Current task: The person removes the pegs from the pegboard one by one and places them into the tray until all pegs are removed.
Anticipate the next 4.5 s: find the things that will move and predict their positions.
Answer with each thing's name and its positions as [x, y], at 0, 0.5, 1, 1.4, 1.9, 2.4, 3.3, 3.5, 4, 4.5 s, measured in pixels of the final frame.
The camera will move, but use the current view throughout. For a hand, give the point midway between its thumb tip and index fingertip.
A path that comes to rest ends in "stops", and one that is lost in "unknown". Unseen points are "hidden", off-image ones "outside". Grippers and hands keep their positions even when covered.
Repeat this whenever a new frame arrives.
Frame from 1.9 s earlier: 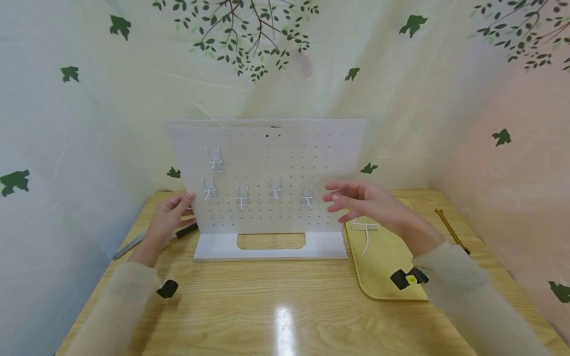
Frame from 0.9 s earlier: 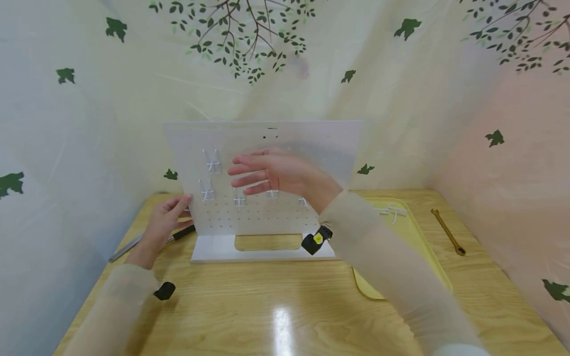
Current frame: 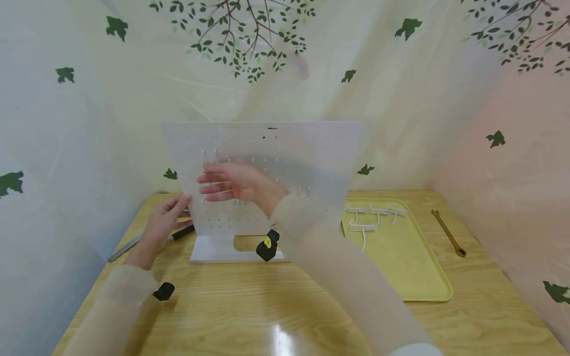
white pegboard hook: [211, 161] [209, 160] [210, 157] [229, 154] [283, 166] [343, 187] [389, 217] [389, 221] [385, 228] [383, 228]
right hand: [204, 169] [203, 169] [206, 168] [227, 168] [281, 181] [339, 202] [388, 226] [387, 232] stops

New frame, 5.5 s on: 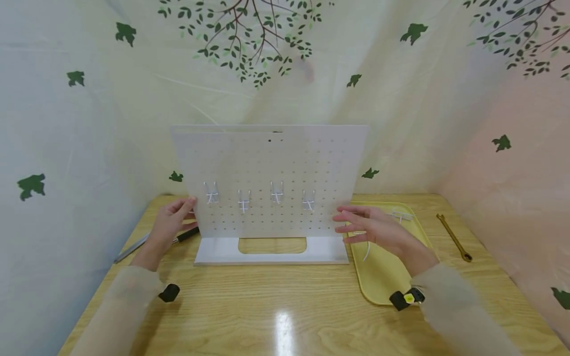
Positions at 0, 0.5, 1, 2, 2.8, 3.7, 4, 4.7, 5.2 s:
white pegboard hook: [308, 202] [308, 202] [309, 202] [311, 201] [344, 199] [402, 217] [410, 226] [407, 234] [406, 234]
right hand: [341, 212] [311, 208] [306, 208] [309, 206] [343, 206] [401, 221] [408, 231] [405, 240] [405, 241]

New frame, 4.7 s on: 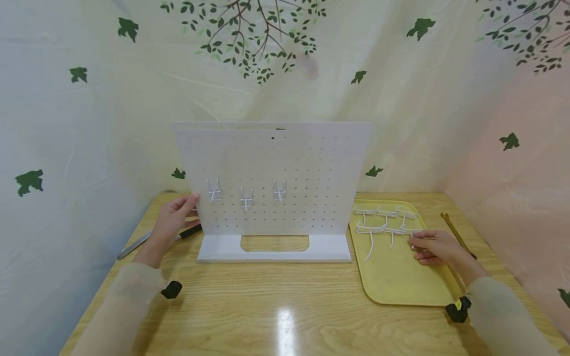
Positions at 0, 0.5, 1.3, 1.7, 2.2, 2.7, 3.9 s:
right hand: [410, 240] [409, 241] [401, 233] [372, 220] [340, 213] [303, 205] [275, 198]

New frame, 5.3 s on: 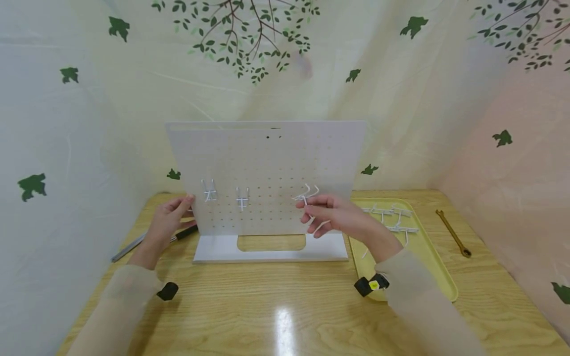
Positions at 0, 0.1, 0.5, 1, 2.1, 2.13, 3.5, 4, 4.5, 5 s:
white pegboard hook: [305, 198] [313, 200] [348, 202] [384, 220] [378, 254] [378, 255] [372, 260] stops
right hand: [302, 208] [310, 211] [345, 214] [381, 230] [384, 263] [383, 263] [367, 250] [324, 226] [282, 217] [250, 207]

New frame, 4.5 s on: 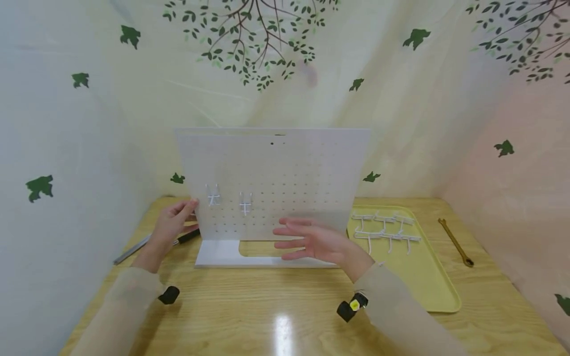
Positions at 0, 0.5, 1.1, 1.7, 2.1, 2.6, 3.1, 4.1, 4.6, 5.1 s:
white pegboard hook: [245, 204] [245, 204] [245, 204] [245, 203] [244, 203] [262, 187] [308, 175] [397, 219] [399, 242] [402, 255]
right hand: [285, 223] [253, 212] [241, 212] [240, 211] [241, 212] [262, 200] [305, 189] [394, 229] [399, 252] [401, 264]

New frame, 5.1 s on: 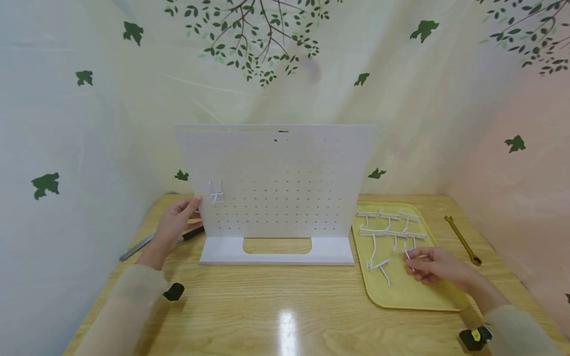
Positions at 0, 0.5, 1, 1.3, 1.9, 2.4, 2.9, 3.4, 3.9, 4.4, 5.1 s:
white pegboard hook: [407, 253] [404, 255] [399, 256] stops
right hand: [406, 262] [404, 263] [403, 262] [402, 265] [403, 265] [386, 229] [334, 200] [271, 203] [220, 199] [212, 199] [212, 199]

